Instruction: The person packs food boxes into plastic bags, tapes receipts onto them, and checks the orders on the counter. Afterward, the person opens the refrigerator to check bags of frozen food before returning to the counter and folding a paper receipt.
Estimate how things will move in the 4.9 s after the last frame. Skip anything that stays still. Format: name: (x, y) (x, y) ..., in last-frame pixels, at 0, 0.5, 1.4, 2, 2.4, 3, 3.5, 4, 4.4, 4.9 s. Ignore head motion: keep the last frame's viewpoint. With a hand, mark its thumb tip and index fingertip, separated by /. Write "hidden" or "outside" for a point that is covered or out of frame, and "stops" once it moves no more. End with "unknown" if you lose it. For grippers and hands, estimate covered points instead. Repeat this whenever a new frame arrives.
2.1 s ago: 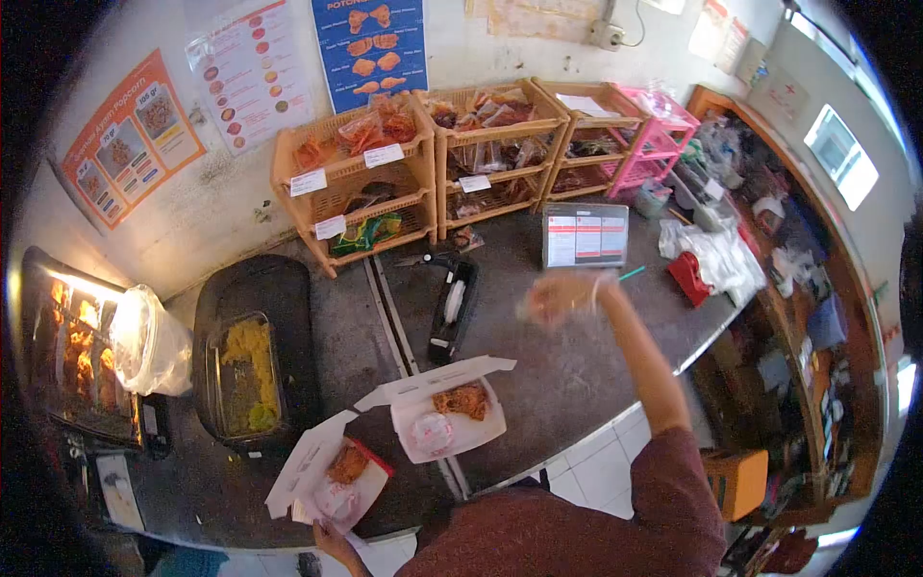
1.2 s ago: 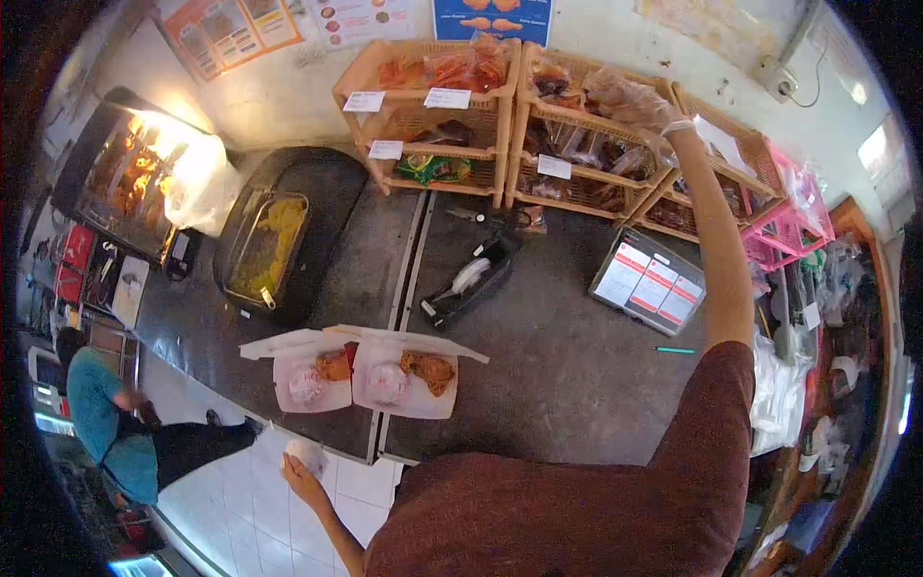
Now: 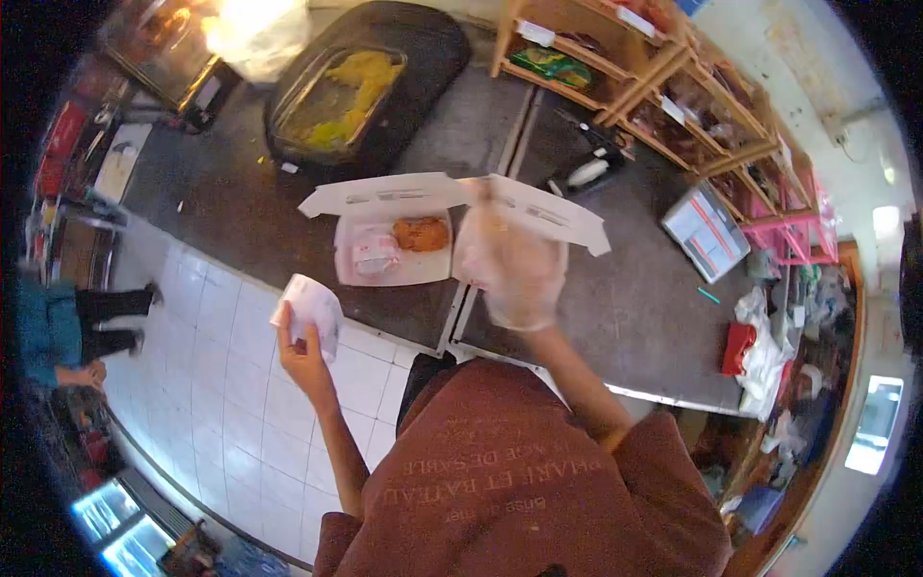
red and white chicken box: (516, 242) (516, 242) (516, 242) (516, 242) (516, 242) (516, 242) (516, 242) (516, 242) (554, 294) (558, 296)
white paper receipt: (310, 312) (631, 294) (618, 297) (617, 294) (620, 298) stops
green pen: (708, 294) (708, 294) (661, 304) (634, 318) (643, 309) (634, 308) stops
orange sauce packet: (562, 233) (498, 255) (498, 255) (498, 255) (498, 255) (498, 255) (498, 255) (498, 255) hidden hidden
clear plastic glove: (516, 274) (705, 315) (657, 329) (635, 335) (650, 339) (565, 285) (262, 235) (284, 211) stops
left hand: (309, 322)/(289, 304) (629, 315)/(646, 276) (620, 332)/(625, 273) (618, 332)/(623, 273) (620, 327)/(625, 270) (537, 325)/(541, 303) (249, 221)/(250, 209) (547, 248)/(551, 205) (518, 290)/(516, 271) (535, 293)/(534, 262)
right hand: (478, 254)/(478, 230) (704, 299)/(709, 287) (660, 304)/(655, 303) (634, 313)/(636, 311) (646, 322)/(650, 303) (563, 262)/(598, 220) (552, 287)/(558, 287) (646, 278)/(662, 263) (585, 324)/(607, 309) (603, 319)/(613, 297)

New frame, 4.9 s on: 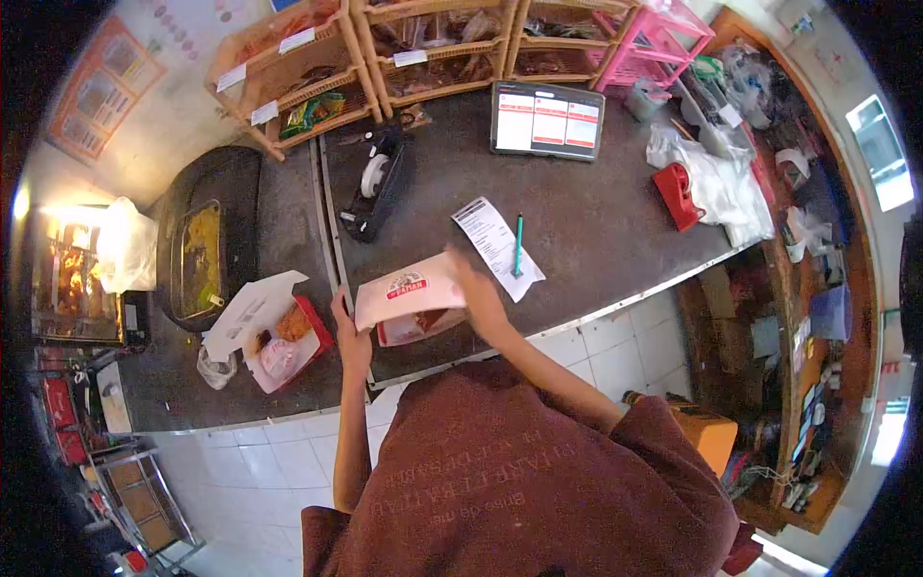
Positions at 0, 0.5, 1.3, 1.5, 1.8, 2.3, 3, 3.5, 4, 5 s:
red and white chicken box: (411, 297) (418, 304) (421, 294) (425, 290) (432, 276) (435, 275) (423, 277) (434, 284) stops
red and white chicken box: (277, 338) (277, 338) (277, 338) (277, 338) (277, 338) (277, 338) (277, 338) (277, 338) (285, 333) (405, 271)
left hand: (370, 315)/(353, 292) (418, 347)/(383, 311) (436, 329)/(435, 306) (443, 324)/(440, 302) (450, 305)/(436, 280) (457, 297)/(439, 272) (451, 304)/(436, 296) (344, 333)/(333, 321) (270, 382)/(277, 385) (378, 314)/(361, 310)
right hand: (461, 287)/(454, 262) (461, 316)/(440, 285) (552, 166)/(558, 140) (551, 160)/(559, 137) (662, 161)/(669, 163) (699, 199)/(693, 208) (449, 287)/(459, 301) (431, 295)/(447, 314) (336, 315)/(344, 310) (447, 252)/(449, 227)

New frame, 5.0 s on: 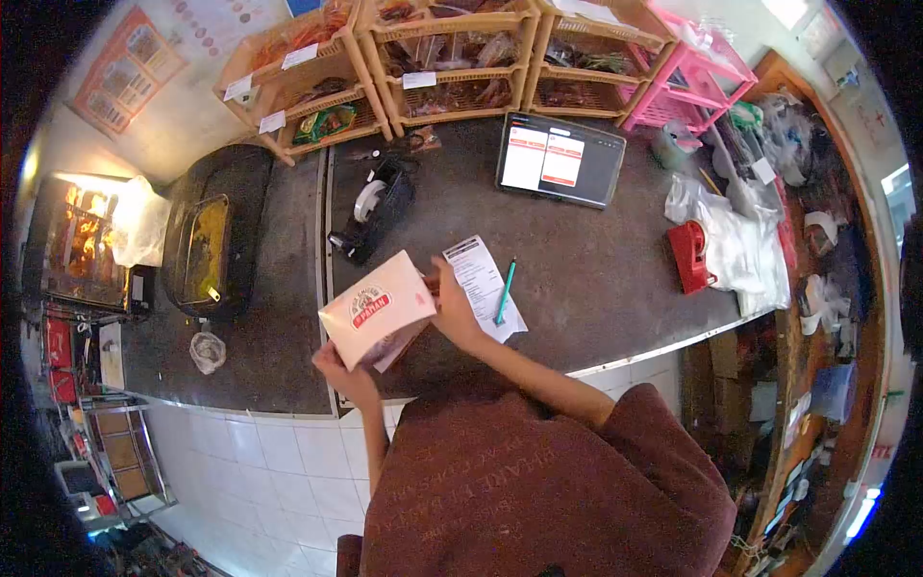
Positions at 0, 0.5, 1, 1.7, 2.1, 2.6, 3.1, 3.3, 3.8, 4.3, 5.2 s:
clear plastic bag: hidden hidden hidden hidden hidden hidden hidden hidden (722, 211) (725, 194) (668, 221)
left hand: (347, 346)/(332, 339) (335, 342)/(312, 320) (377, 359)/(341, 323) (380, 348)/(372, 317) (388, 346)/(381, 316) (388, 346)/(380, 318) (398, 348)/(380, 319) (392, 347)/(386, 315) (403, 333)/(383, 313) (692, 274)/(689, 265) (598, 249)/(602, 247)
right hand: (423, 296)/(429, 270) (417, 287)/(406, 258) (420, 327)/(382, 298) (535, 239)/(531, 237) (705, 256)/(704, 274) (703, 296)/(701, 307) (399, 330)/(411, 345) (407, 329)/(413, 347) (671, 220)/(667, 222) (744, 185)/(741, 189) (736, 190)/(740, 181)

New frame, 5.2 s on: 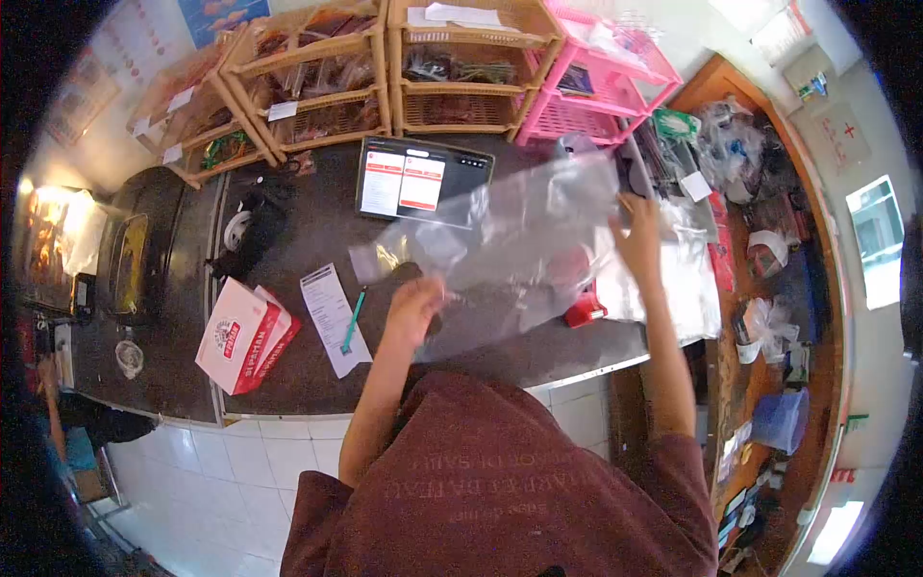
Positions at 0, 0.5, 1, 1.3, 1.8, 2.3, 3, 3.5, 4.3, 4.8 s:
red and white chicken box: (283, 325) (283, 325) (283, 325) (283, 325) (283, 325) (283, 325) (283, 325) (283, 325) (248, 356) (491, 319)
red and white chicken box: (241, 338) (241, 338) (241, 338) (241, 338) (241, 338) (382, 334) (495, 320) (499, 308) stops
clear plastic bag: (498, 252) (531, 304) (513, 330) (468, 320) (425, 352) (389, 322) (404, 346) (448, 326) (397, 364) (461, 335)
left hand: (427, 283)/(436, 281) (441, 308)/(456, 308) (391, 303)/(363, 319) (423, 330)/(412, 276) (407, 341)/(401, 320) (356, 341)/(365, 330) (412, 347)/(394, 290) (401, 311)/(400, 290) (380, 361)/(376, 337) (426, 376)/(412, 322)
right hand: (616, 210)/(625, 199) (470, 319)/(473, 317) (579, 344)/(582, 329) (557, 324)/(562, 312) (247, 356)/(189, 349) (391, 380)/(338, 300) (487, 375)/(457, 289) (551, 343)/(506, 325) (249, 391)/(186, 330) (471, 366)/(419, 331)

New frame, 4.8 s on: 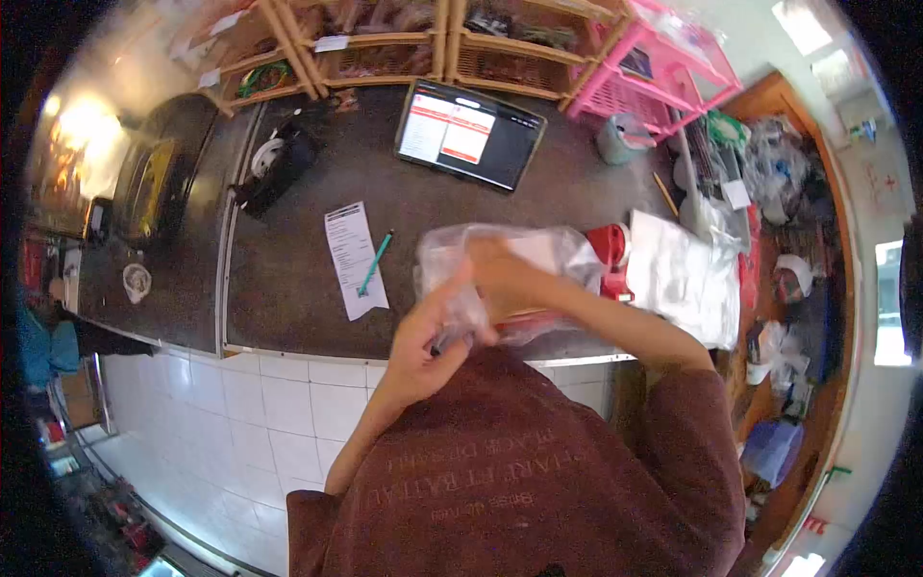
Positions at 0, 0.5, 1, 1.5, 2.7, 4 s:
clear plastic bag: (505, 281) (608, 269) (597, 269) (605, 273) (602, 288) (560, 322)
left hand: (450, 326)/(448, 263) (542, 271)/(419, 203) (553, 261)/(466, 200) (565, 267)/(486, 205) (547, 307)/(464, 247) (482, 314)/(434, 255)
right hand: (494, 326)/(445, 281) (691, 226)/(673, 212) (724, 230)/(728, 232) (764, 205)/(766, 202) (769, 236)/(769, 240) (557, 297)/(547, 292)

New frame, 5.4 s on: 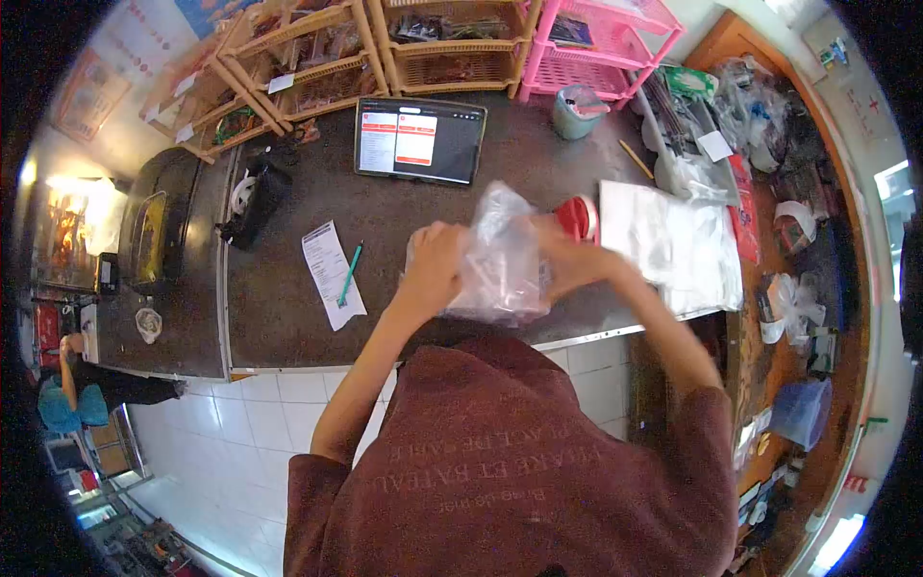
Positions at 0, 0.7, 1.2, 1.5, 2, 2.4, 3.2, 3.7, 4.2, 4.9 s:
clear plastic bag: (495, 260) (453, 278) (489, 274) (493, 245) (499, 239) (494, 240) (503, 254) (483, 263) stops
left hand: (466, 269)/(466, 239) (488, 304)/(460, 268) (494, 269)/(491, 244) (497, 250)/(487, 242) (494, 256)/(490, 251) (490, 257)/(481, 259) (489, 256)/(495, 239) (468, 260)/(471, 253) (471, 249)/(467, 260) (476, 248)/(457, 223)
right hand: (539, 302)/(517, 228) (446, 291)/(461, 252) (505, 284)/(481, 256) (497, 231)/(497, 239) (571, 103)/(576, 102) (567, 104)/(571, 102) (524, 162)/(523, 164) (502, 248)/(502, 241) (502, 257)/(498, 239) (499, 248)/(501, 241)

